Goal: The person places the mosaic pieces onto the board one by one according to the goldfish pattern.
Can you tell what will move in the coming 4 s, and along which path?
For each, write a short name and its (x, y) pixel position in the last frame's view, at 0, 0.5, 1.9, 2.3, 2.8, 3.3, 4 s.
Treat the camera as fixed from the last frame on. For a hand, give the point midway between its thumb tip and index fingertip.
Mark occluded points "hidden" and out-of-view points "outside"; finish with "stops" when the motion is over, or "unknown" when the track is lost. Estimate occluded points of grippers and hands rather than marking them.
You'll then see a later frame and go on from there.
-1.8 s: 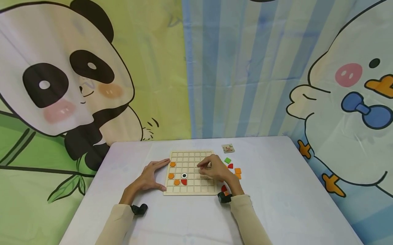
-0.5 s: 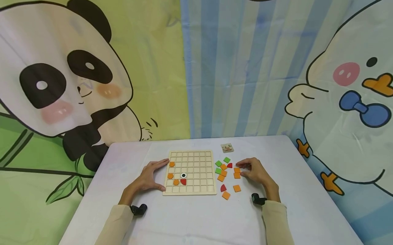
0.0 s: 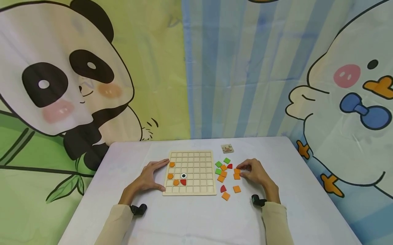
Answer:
orange square tile: (237, 171) (238, 170) (205, 171) (196, 170) (188, 170) (185, 170) (184, 170)
right hand: (238, 172) (238, 171) (205, 172) (196, 171) (188, 171) (184, 170) (183, 170)

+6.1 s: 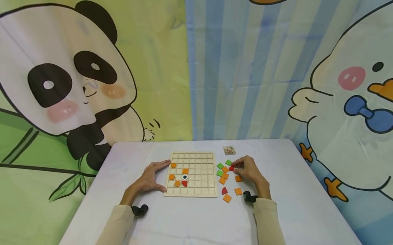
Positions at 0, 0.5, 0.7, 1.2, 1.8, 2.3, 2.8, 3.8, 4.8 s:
red quarter-circle tile: (232, 168) (232, 169) (232, 169) (229, 167) (213, 166) (204, 167) (196, 166) (189, 165) (186, 166)
right hand: (232, 169) (233, 170) (233, 170) (229, 167) (212, 168) (203, 168) (196, 168) (189, 166) (184, 165)

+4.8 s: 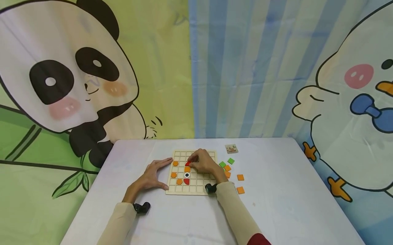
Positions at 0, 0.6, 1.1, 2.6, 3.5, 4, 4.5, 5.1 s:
orange square tile: (241, 177) (241, 177) (241, 177) (237, 174) (199, 179) (195, 181) stops
right hand: (186, 163) (187, 163) (201, 160) (237, 176) (198, 180) (194, 183) (192, 183) (205, 180)

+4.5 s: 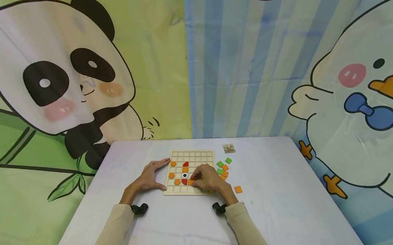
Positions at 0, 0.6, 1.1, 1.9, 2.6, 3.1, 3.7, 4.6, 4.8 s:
orange square tile: (238, 189) (238, 189) (238, 189) (237, 187) (213, 181) (201, 176) (192, 176) stops
right hand: (190, 183) (202, 180) (230, 186) (236, 189) (211, 182) (199, 177) (191, 176) (194, 173) (204, 171)

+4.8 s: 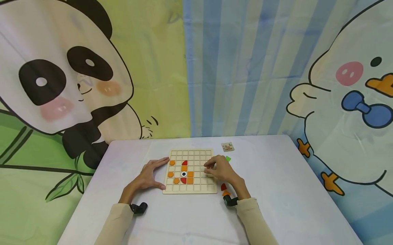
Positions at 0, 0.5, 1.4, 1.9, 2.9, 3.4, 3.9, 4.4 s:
orange square tile: (224, 172) (224, 172) (230, 174) (226, 171) (196, 168) (191, 168) stops
right hand: (203, 170) (224, 172) (230, 177) (226, 174) (196, 169) (191, 168) (190, 169) (196, 166)

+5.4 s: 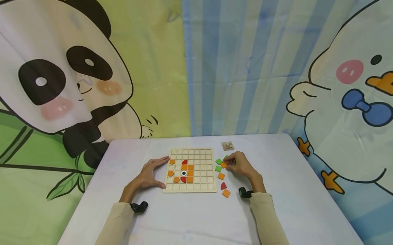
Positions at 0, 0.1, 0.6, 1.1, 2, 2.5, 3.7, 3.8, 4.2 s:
orange square tile: (223, 165) (224, 165) (224, 167) (215, 172) (199, 179) stops
right hand: (224, 165) (224, 166) (224, 169) (215, 174) (198, 181) (196, 182) (218, 187) (220, 189) (226, 195)

